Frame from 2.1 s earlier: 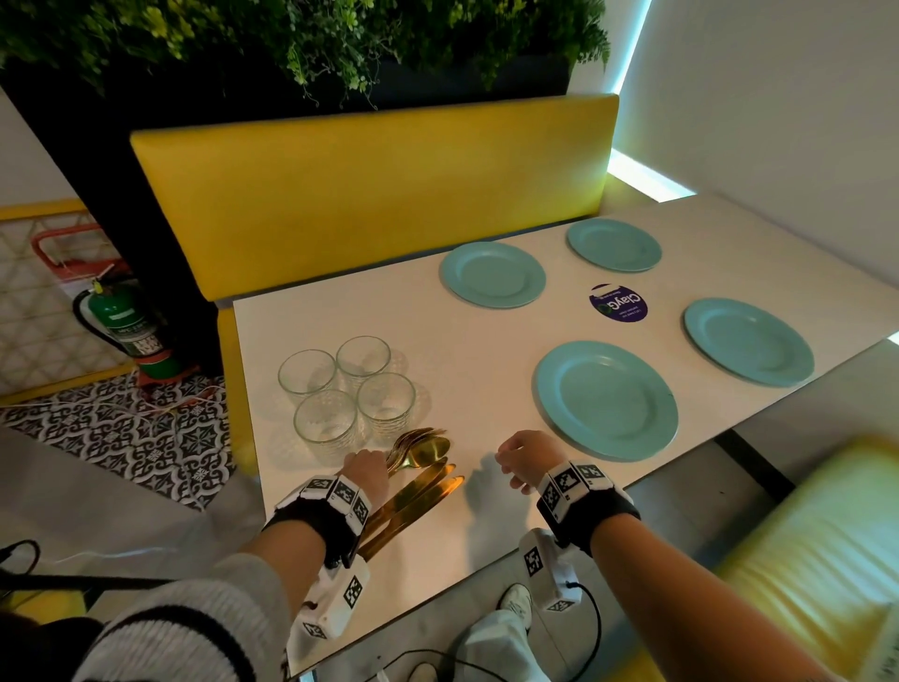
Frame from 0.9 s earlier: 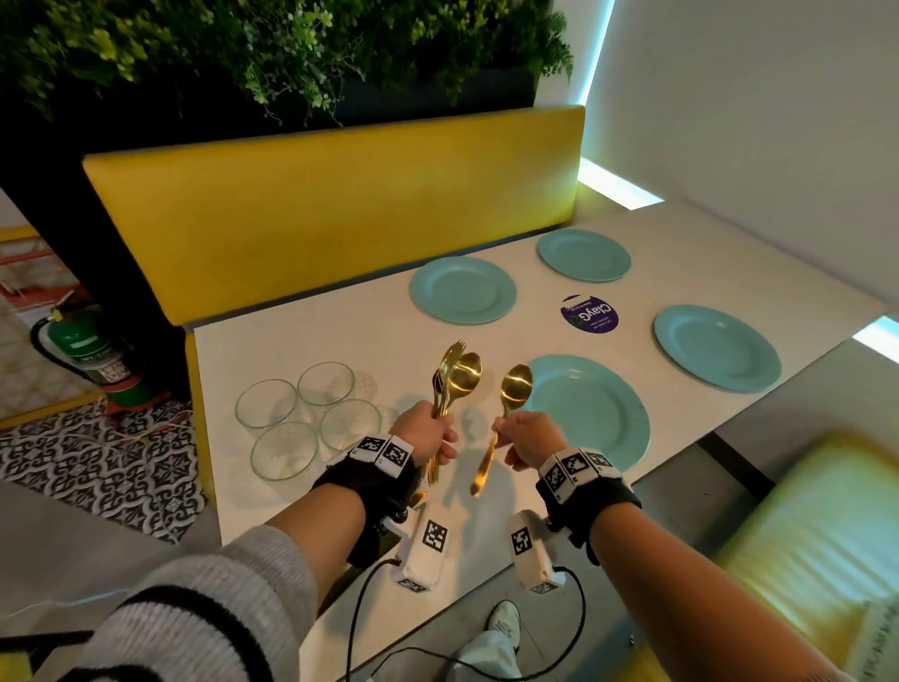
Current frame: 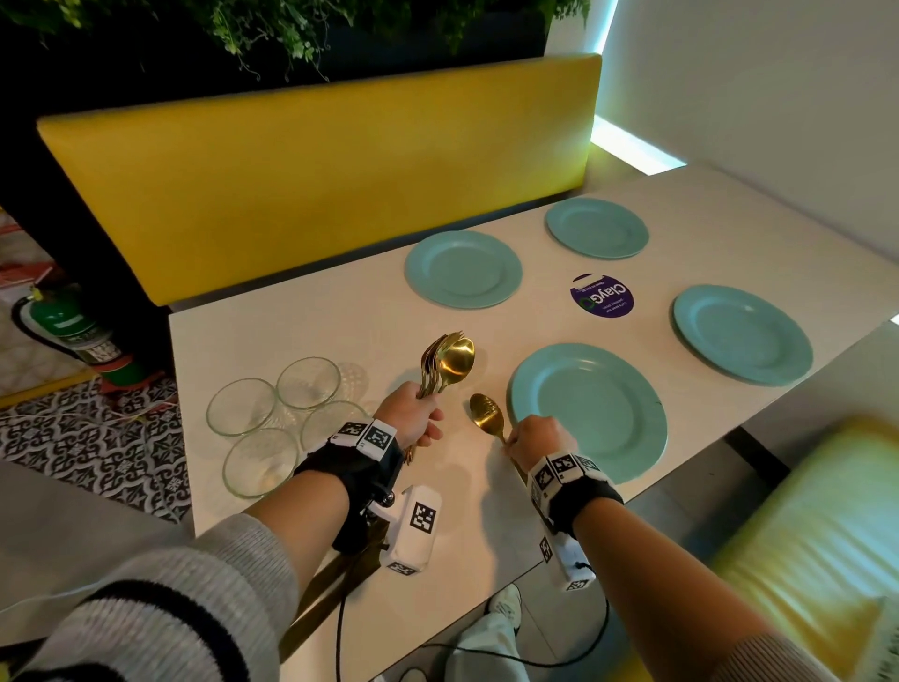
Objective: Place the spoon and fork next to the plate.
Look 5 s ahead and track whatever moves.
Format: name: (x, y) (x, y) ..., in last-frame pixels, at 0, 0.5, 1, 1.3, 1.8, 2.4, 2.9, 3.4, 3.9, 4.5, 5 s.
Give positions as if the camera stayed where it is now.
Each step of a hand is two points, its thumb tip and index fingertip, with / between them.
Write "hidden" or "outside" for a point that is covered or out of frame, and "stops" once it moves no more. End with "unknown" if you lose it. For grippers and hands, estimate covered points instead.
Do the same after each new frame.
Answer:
bunch of gold spoons and forks: (433, 388) (431, 386) (478, 336) (513, 311) (531, 311) (544, 303) (603, 301) (627, 256) (639, 249) (637, 250) (641, 258)
gold spoon: (506, 443) (505, 442) (609, 365) (650, 360) (638, 367) (650, 371) stops
gold spoon: hidden hidden hidden hidden hidden hidden (625, 301) (739, 260) (797, 290) (766, 292) (772, 296)
left hand: (435, 389)/(438, 396) (434, 390)/(437, 397) (480, 337)/(486, 346) (515, 313)/(523, 321) (533, 312)/(535, 319) (547, 301)/(549, 309) (615, 303)/(620, 316) (633, 259)/(635, 264) (638, 258)/(649, 263) (637, 255)/(645, 255) (642, 263)/(651, 263)
right hand: (509, 437)/(516, 440) (514, 438)/(517, 443) (610, 360)/(612, 368) (649, 359)/(654, 368) (643, 367)/(641, 373) (633, 328)/(638, 341) (623, 311)/(612, 317) (722, 268)/(727, 272) (795, 296)/(793, 306) (769, 295)/(762, 303) (729, 265)/(728, 275)

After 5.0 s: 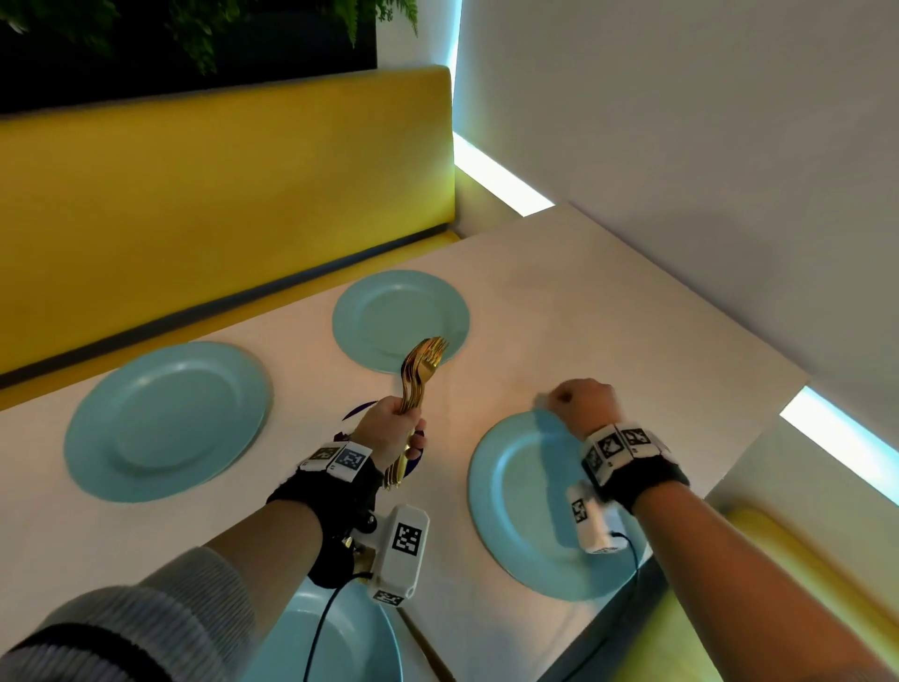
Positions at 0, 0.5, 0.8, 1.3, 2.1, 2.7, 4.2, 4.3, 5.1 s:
bunch of gold spoons and forks: (410, 404) (374, 502) (313, 535) (275, 522) (275, 520) (227, 593) (299, 336) (297, 338) (294, 342)
gold fork: hidden (406, 472) (448, 505) (473, 537) (482, 520) (463, 512) stops
gold spoon: hidden hidden hidden hidden hidden (267, 577) (479, 313) (478, 309) (456, 291)
left hand: (415, 410)/(421, 416) (386, 518)/(390, 518) (326, 545)/(325, 556) (287, 525)/(287, 530) (285, 523)/(288, 523) (254, 614)/(246, 617) (309, 328)/(314, 338) (306, 334)/(312, 339) (295, 342)/(305, 343)
right hand: (545, 396)/(549, 404) (396, 495)/(387, 513) (429, 527)/(422, 552) (458, 553)/(462, 559) (466, 521)/(482, 536) (266, 574)/(267, 625) (486, 329)/(482, 321) (486, 321)/(485, 317) (458, 288)/(472, 293)

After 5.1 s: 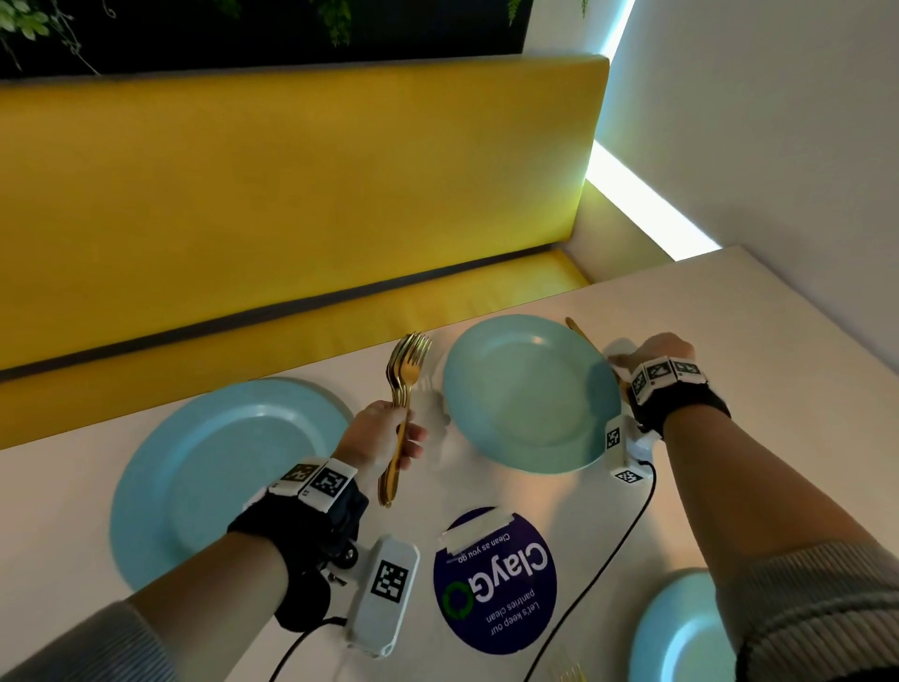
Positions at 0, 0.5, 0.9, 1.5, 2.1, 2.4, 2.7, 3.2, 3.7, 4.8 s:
bunch of gold spoons and forks: (400, 412) (387, 418) (358, 418) (305, 404) (302, 414) (304, 420) (307, 432) (125, 680) outside outside
gold spoon: (604, 359) (616, 373) stops
gold fork: hidden hidden (395, 439) (422, 432) (440, 403) (444, 408) (434, 414) (414, 426) stops
gold fork: hidden hidden hidden hidden hidden hidden hidden outside outside (59, 551)
left hand: (400, 410)/(415, 417) (390, 419)/(412, 431) (355, 421)/(375, 435) (305, 408)/(318, 405) (305, 413)/(317, 412) (306, 424)/(318, 422) (308, 442)/(325, 441) outside outside outside
right hand: (610, 358)/(635, 373) (405, 409)/(404, 415) (403, 418)/(396, 431) (429, 428)/(440, 438) (441, 397)/(455, 403) (447, 401)/(460, 406) (396, 395)/(402, 393) outside/(179, 652) outside (76, 551)/(108, 547)

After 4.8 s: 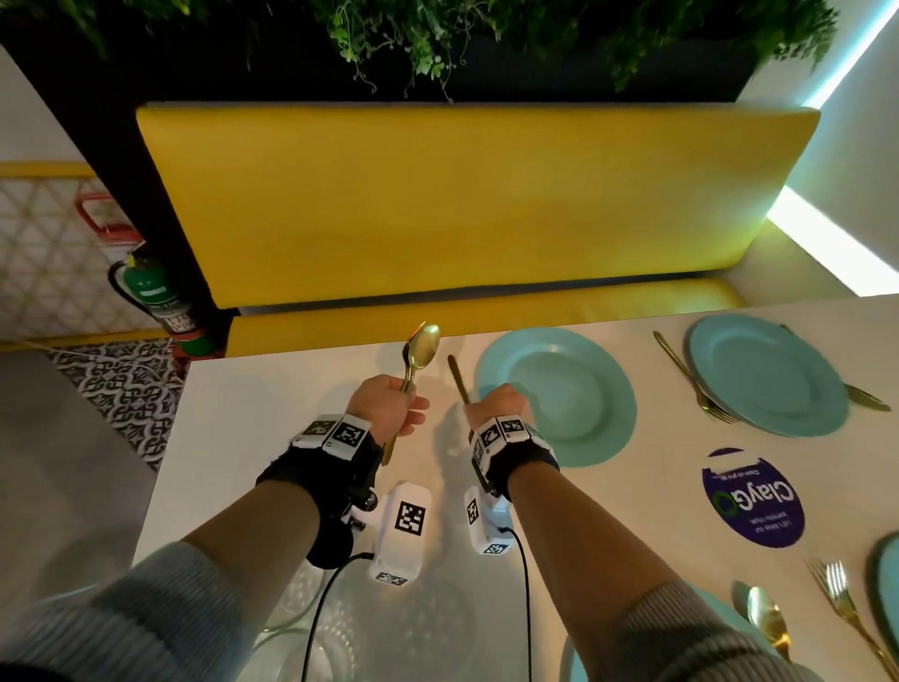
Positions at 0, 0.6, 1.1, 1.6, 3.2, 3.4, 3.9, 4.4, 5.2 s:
gold spoon: hidden hidden (492, 404) (645, 364) (634, 378) (634, 380) stops
gold fork: hidden hidden (478, 389) (497, 368) (470, 365) (453, 363) (401, 361) (402, 369) (459, 408)
left hand: (410, 390)/(417, 388) (414, 392)/(422, 392) (488, 387)/(504, 404) (496, 372)/(502, 373) (464, 363)/(476, 365) (451, 361)/(457, 363) (403, 364)/(409, 363) (403, 372)/(409, 371) (461, 405)/(477, 405)
right hand: (468, 408)/(479, 412) (474, 387)/(493, 381) (502, 384)/(490, 392) (652, 368)/(648, 374) (637, 373)/(640, 371) (567, 350)/(573, 360) (482, 358)/(480, 360) (484, 365)/(482, 371) (474, 427)/(458, 423)

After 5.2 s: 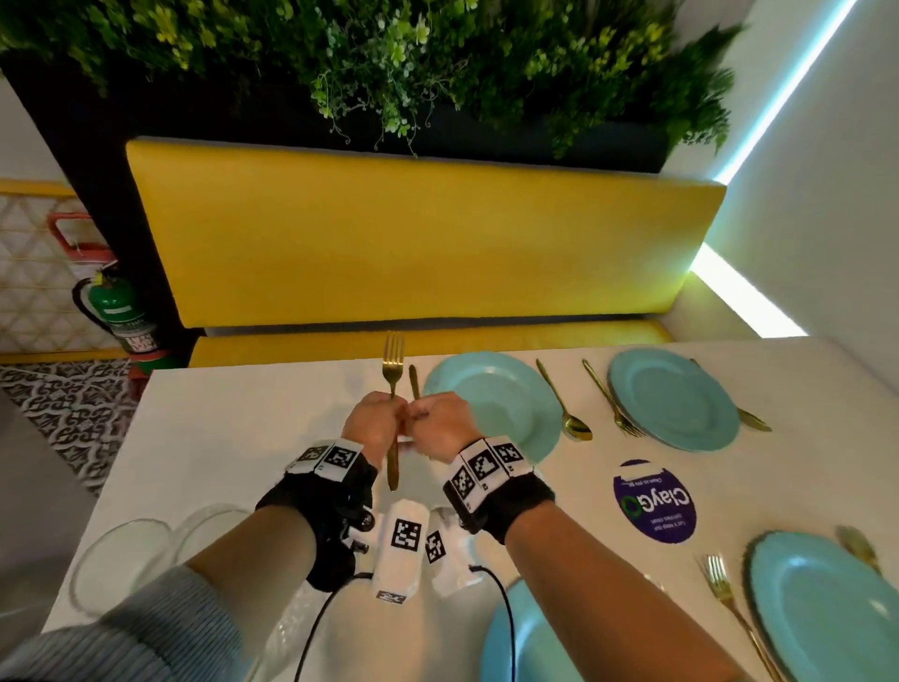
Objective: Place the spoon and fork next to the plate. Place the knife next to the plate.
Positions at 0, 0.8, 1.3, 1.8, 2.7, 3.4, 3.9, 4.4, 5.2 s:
gold fork: (393, 408) outside outside outside outside outside stops
left hand: (398, 409)/(412, 408) (366, 681)/outside outside/(337, 678) outside outside outside outside outside outside
right hand: (409, 428)/(396, 426) outside outside outside outside outside outside outside outside

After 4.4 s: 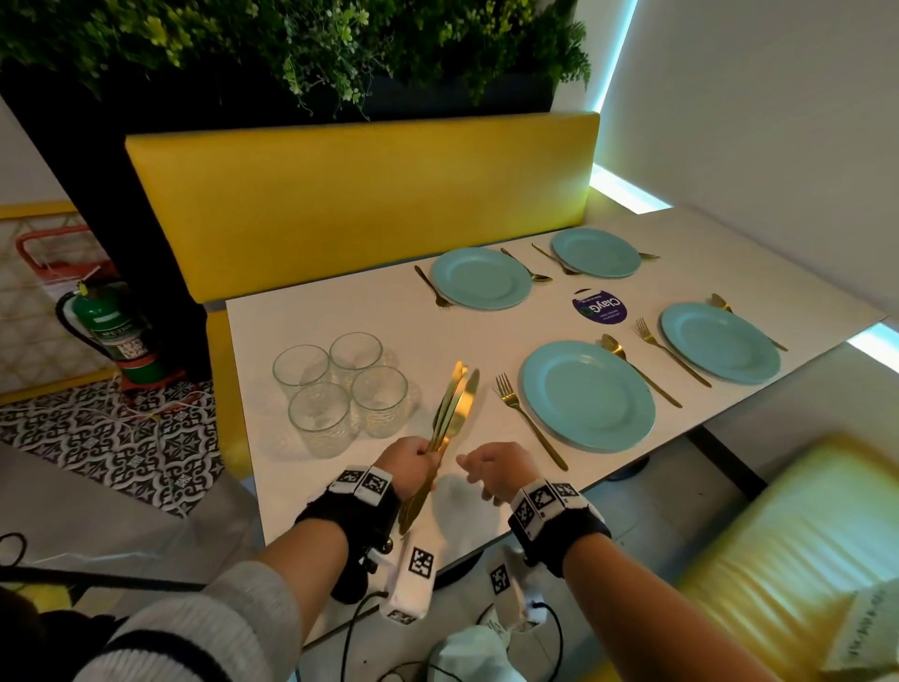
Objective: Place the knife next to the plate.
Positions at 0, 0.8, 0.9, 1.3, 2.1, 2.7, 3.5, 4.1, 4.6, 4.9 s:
bunch of gold knives: (440, 440) (435, 388) (438, 379) (450, 365) (448, 365) (453, 368) (471, 351) (569, 308) (623, 267) (610, 258)
gold knife: hidden (505, 429) (508, 437) (505, 436) (511, 433) (523, 435) stops
gold knife: hidden hidden hidden hidden hidden hidden hidden hidden (614, 302) (663, 325)
left hand: (437, 451)/(444, 459) (428, 406)/(439, 409) (431, 394)/(438, 396) (442, 384)/(450, 388) (442, 382)/(447, 387) (447, 385)/(452, 389) (467, 369)/(471, 374) (553, 342)/(559, 341) (601, 307)/(603, 307) (579, 304)/(590, 299)
right hand: (460, 453)/(463, 469) (512, 433)/(515, 434) (517, 436)/(520, 435) (512, 432)/(511, 435) (517, 432)/(517, 434) (530, 435)/(531, 439) (518, 384)/(520, 388) (555, 334)/(558, 348) (609, 306)/(611, 313) (656, 320)/(659, 331)

